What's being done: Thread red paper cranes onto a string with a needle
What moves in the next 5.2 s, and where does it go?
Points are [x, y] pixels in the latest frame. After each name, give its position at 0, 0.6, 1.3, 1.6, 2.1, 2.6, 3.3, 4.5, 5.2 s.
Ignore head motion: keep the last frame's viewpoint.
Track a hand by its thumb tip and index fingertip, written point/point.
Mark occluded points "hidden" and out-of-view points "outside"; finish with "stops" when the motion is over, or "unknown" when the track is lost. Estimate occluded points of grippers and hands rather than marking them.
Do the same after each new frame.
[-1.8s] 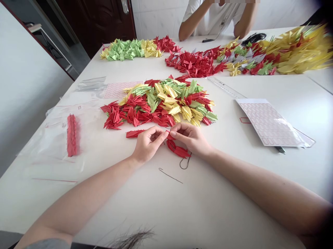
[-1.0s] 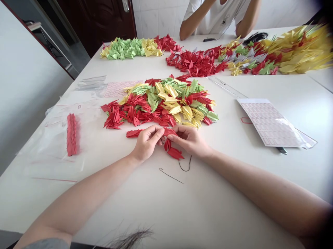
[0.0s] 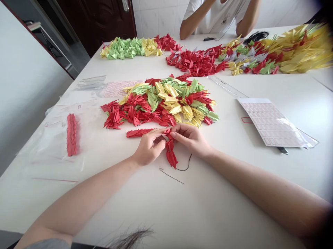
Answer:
red paper cranes on black string: [170, 147] [164, 144] [167, 141] [167, 144] [175, 141] [172, 138] [171, 142] [174, 142] [175, 143]
long metal needle: [172, 176] [172, 176] [172, 176] [172, 176] [172, 176] [172, 176] [172, 176] [179, 130] [174, 128]
left hand: [165, 140]/[174, 134] [165, 131]/[162, 141] [166, 131]/[171, 131] [171, 135]/[170, 133] [167, 130]/[161, 130] [162, 125]/[157, 128] [169, 129]/[163, 125] [164, 132]/[170, 130] [165, 134]/[168, 134]
right hand: [170, 133]/[172, 137] [169, 133]/[172, 137] [175, 131]/[173, 132] [172, 134]/[169, 127] [174, 134]/[172, 128] [178, 137]/[174, 137] [187, 151]/[186, 153] [189, 117]/[189, 116] [185, 125]/[187, 125]

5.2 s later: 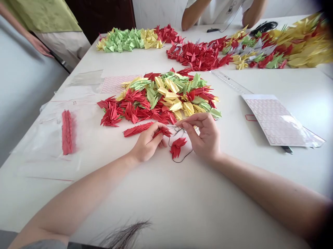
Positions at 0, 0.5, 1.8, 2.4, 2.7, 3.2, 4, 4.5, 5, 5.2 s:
red paper cranes on black string: [174, 142] [173, 144] [174, 143] [173, 143] [171, 143] [171, 143] [171, 146] [168, 143] stops
long metal needle: [174, 127] [172, 127] [175, 128] [172, 128] hidden hidden [152, 171] [152, 171] [137, 183] [151, 176]
left hand: [164, 132]/[168, 132] [168, 136]/[170, 133] [171, 140]/[170, 132] [170, 134]/[167, 128] [170, 134]/[165, 127] [167, 135]/[165, 127] [161, 131]/[166, 125] stops
right hand: [185, 124]/[187, 123] [187, 133]/[184, 132] [183, 122]/[185, 122] [182, 132]/[173, 131] [180, 138]/[168, 141] [178, 140]/[167, 141] [171, 138]/[170, 135] [142, 201]/[142, 202] [132, 217]/[137, 211] [154, 201]/[153, 205]

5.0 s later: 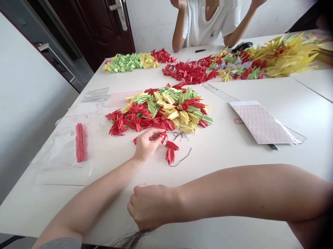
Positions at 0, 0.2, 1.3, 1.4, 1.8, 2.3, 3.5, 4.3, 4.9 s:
long metal needle: [144, 185] [155, 179] [165, 140] [165, 141] hidden hidden hidden [175, 131] [172, 132]
left hand: [164, 137]/[165, 132] [164, 137]/[164, 131] [165, 135]/[162, 134] [165, 135]/[162, 134] [164, 137]/[163, 134] [161, 138]/[165, 135] [161, 138]/[165, 134] [171, 142]/[169, 139] [168, 138]/[166, 136]
right hand: [140, 216]/[145, 212] [160, 201]/[159, 205] [171, 141]/[166, 142] [170, 141]/[168, 144] [171, 139]/[169, 143] [169, 140]/[168, 143] [168, 136]/[169, 143] [180, 126]/[181, 127] [177, 137]/[169, 135]

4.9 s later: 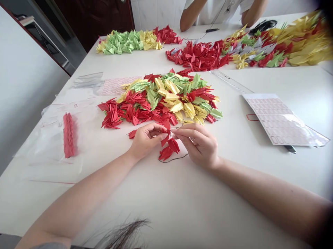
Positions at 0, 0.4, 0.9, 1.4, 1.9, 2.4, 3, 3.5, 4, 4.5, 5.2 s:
right hand: [181, 135]/[171, 133] [180, 132]/[169, 132] [179, 133]/[169, 133] [179, 134]/[169, 133] [180, 133]/[168, 133] [181, 133]/[169, 131] [179, 134]/[168, 133] [180, 133]/[169, 132] [180, 132]/[169, 131] [180, 132]/[170, 132] [185, 127]/[176, 128]

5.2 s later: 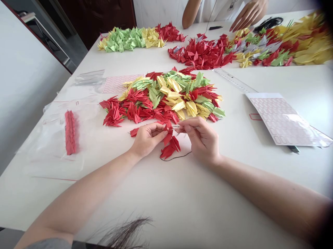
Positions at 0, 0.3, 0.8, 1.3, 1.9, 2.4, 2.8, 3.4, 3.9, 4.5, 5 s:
red paper cranes on black string: [170, 143] [170, 143] [170, 144] [171, 145] [170, 148] [171, 149] [172, 150] [173, 150] [174, 151] stops
long metal needle: [176, 126] [176, 126] [178, 128] [180, 130] [177, 130] [177, 132] [177, 133] [178, 133] [176, 131] stops
left hand: [172, 132]/[169, 131] [172, 132]/[169, 131] [176, 137]/[172, 135] [175, 137]/[173, 136] [170, 142]/[172, 141] [170, 142]/[172, 141] [170, 143]/[173, 140] [170, 143]/[172, 141] [169, 144]/[172, 143] [170, 146]/[172, 143] [169, 147]/[174, 143]
right hand: [187, 125]/[178, 126] [186, 125]/[177, 127] [193, 122]/[183, 124] [191, 120]/[184, 121] [182, 121]/[177, 124] [179, 124]/[174, 127] [177, 123]/[174, 128] [177, 123]/[174, 128] [176, 125]/[172, 129] [176, 124]/[173, 130] [174, 126]/[170, 130]

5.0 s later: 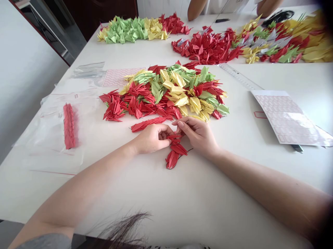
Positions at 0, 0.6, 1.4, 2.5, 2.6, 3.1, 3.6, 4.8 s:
left hand: [171, 143]/[176, 139] [174, 136]/[177, 135] [172, 138]/[179, 131] [174, 138]/[175, 133] [173, 141]/[175, 132] [175, 142]/[177, 134] [177, 143]/[176, 131] [176, 136]/[176, 132]
right hand: [177, 121]/[172, 126] [180, 120]/[175, 124] [179, 120]/[175, 128] [180, 120]/[175, 124] [179, 120]/[175, 125] [179, 119]/[174, 124] [180, 120]/[173, 124] [182, 117]/[176, 121]

